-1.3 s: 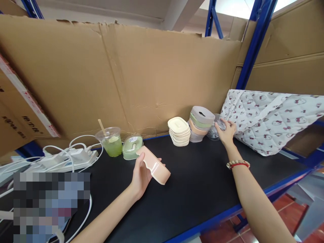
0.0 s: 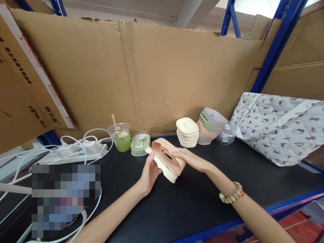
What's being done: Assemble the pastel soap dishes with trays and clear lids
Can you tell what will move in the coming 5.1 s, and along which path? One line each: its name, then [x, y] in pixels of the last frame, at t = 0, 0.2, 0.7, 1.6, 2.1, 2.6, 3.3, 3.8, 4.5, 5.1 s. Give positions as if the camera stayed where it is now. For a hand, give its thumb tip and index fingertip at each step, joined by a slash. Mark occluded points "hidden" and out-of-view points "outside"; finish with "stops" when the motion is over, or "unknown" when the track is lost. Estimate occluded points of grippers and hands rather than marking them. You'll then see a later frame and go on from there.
pink soap dish body: [168, 155] [169, 149] [220, 103] [212, 117] stops
green soap dish body: [140, 144] [140, 144] [140, 144] [140, 144] [154, 149] [156, 149] [152, 153] [155, 155] stops
cream soap dish tray: [163, 167] [164, 167] [166, 168] [174, 117] [188, 125] stops
clear plastic lid: [140, 141] [140, 141] [140, 141] [140, 141] [152, 147] [154, 147] [161, 140] [245, 127] [228, 142] [228, 142]
left hand: [157, 150]/[164, 151] [158, 152]/[161, 150] [162, 154]/[162, 151] [162, 155]/[152, 140] [158, 158]/[152, 142] [162, 161]/[146, 144] [143, 144]/[153, 141] [145, 146]/[155, 143] [148, 145]/[158, 145] [152, 146]/[159, 146]
right hand: [168, 155]/[161, 153] [173, 148]/[164, 147] [214, 110]/[218, 112] [181, 128]/[171, 120] [172, 137]/[173, 125] [149, 159]/[154, 140] [159, 150]/[163, 129] [229, 131]/[238, 119] unknown

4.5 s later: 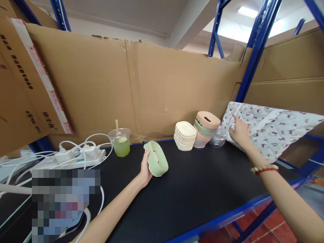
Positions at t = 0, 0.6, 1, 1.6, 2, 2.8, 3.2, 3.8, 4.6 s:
green soap dish body: [156, 159] [157, 156] [199, 107] [208, 115] stops
cream soap dish tray: hidden [156, 163] [156, 160] [156, 161] [156, 160] [180, 122] [185, 126] stops

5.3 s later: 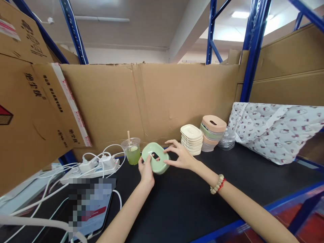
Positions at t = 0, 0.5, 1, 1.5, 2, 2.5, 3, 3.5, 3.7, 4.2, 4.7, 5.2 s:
green soap dish body: [155, 158] [157, 157] [153, 156] [156, 155] [164, 159] [167, 163] [169, 170] [172, 170] [172, 170] [173, 165] [168, 163] [176, 168]
cream soap dish tray: [191, 131] [190, 131] [185, 127] [166, 148] [164, 158] [166, 163] [168, 168] [170, 168] [170, 168] [171, 164] hidden hidden
clear plastic lid: hidden hidden hidden hidden hidden hidden hidden hidden hidden [242, 123] [263, 167] [263, 167]
clear plastic lid: [228, 137] [228, 137] [228, 137] [228, 137] [228, 137] [228, 137] [228, 137] [230, 134] [229, 134] [243, 120] [168, 159] [176, 166]
left hand: [152, 155]/[147, 151] [152, 157]/[157, 154] [155, 158]/[159, 153] [150, 152]/[158, 150] [161, 155]/[161, 154] [166, 154]/[163, 156] [162, 159]/[167, 161] [163, 161]/[169, 161] [164, 161]/[169, 160] [162, 158]/[168, 156] [158, 154]/[164, 153] [171, 159]/[168, 157]
right hand: [164, 162]/[164, 153] [193, 140]/[192, 138] [187, 142]/[185, 141] [168, 168]/[168, 167] [167, 164]/[167, 157] [165, 161]/[167, 158] [198, 137]/[198, 131] [223, 135]/[230, 131] [222, 135]/[228, 130] [233, 128]/[243, 124] [171, 175]/[167, 156] [172, 158]/[170, 154]

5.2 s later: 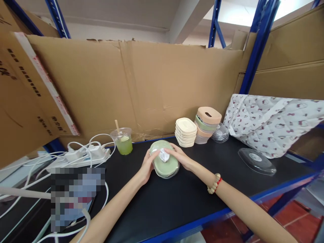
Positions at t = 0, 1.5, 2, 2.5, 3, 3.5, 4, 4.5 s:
green soap dish body: [165, 159] [166, 161] [165, 167] [165, 155] [165, 156] [163, 155] [157, 153] [149, 147]
clear plastic lid: [165, 158] [166, 160] [165, 162] [164, 153] [164, 154] [163, 153] [157, 151] [149, 143]
left hand: [160, 150]/[159, 148] [158, 149]/[158, 147] [156, 149]/[159, 149] [150, 148]/[162, 147] [150, 150]/[162, 149] [148, 150]/[160, 148] [151, 144]/[144, 143] [152, 156]/[158, 151]
right hand: [162, 149]/[161, 145] [162, 149]/[162, 145] [161, 149]/[160, 149] [161, 156]/[163, 140] [159, 160]/[160, 144] [157, 165]/[158, 145] [156, 155]/[160, 155] [190, 143]/[190, 136]

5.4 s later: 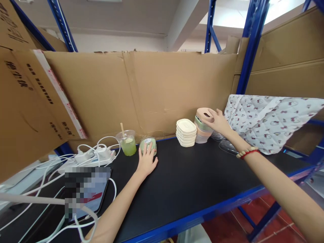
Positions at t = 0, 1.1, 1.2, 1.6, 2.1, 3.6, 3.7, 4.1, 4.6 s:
pink soap dish body: [206, 114] [158, 152] [160, 153] [163, 153] [150, 146] [162, 164] [162, 164] [160, 163] [160, 161]
cream soap dish tray: [186, 126] [186, 126] [185, 126] [186, 124] [163, 155] [161, 163] [161, 163] [159, 162] [159, 160]
clear plastic lid: [229, 147] [229, 147] [229, 147] [229, 147] [229, 147] [240, 150] [228, 152] [182, 163] [184, 161]
left hand: [153, 157]/[154, 153] [148, 146]/[154, 149] [149, 146]/[157, 150] [150, 147]/[160, 152] [143, 145]/[147, 142] [158, 154]/[162, 156] [157, 153]/[162, 155] [155, 152]/[160, 153] [151, 150]/[156, 151]
right hand: [204, 121]/[210, 110] [182, 132]/[183, 127] [183, 133]/[182, 131] [183, 133]/[184, 132] [160, 160]/[159, 159] [208, 142]/[211, 137] unknown

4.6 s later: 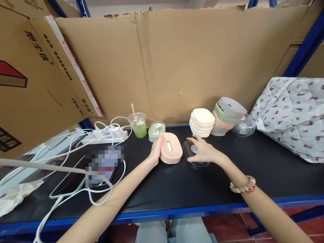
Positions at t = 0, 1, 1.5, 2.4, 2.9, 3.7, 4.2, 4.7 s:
pink soap dish body: [170, 148] [178, 146] [177, 148] [179, 151] [176, 147] [176, 147] [175, 145] [179, 147]
clear plastic lid: [196, 152] [179, 144] [178, 149] [180, 150] [177, 146] [176, 145] [175, 145] [179, 145]
left hand: [162, 135]/[167, 137] [171, 139]/[172, 136] [177, 139]/[173, 134] [179, 141]/[173, 131] [160, 133]/[168, 131] [173, 137]/[166, 132] [170, 133]/[167, 130] unknown
right hand: [188, 162]/[185, 139] [176, 141]/[179, 131] [178, 145]/[178, 140] [180, 140]/[180, 132] [171, 157]/[178, 129] [173, 149]/[179, 130] [174, 144]/[174, 141] [179, 139]/[176, 137]

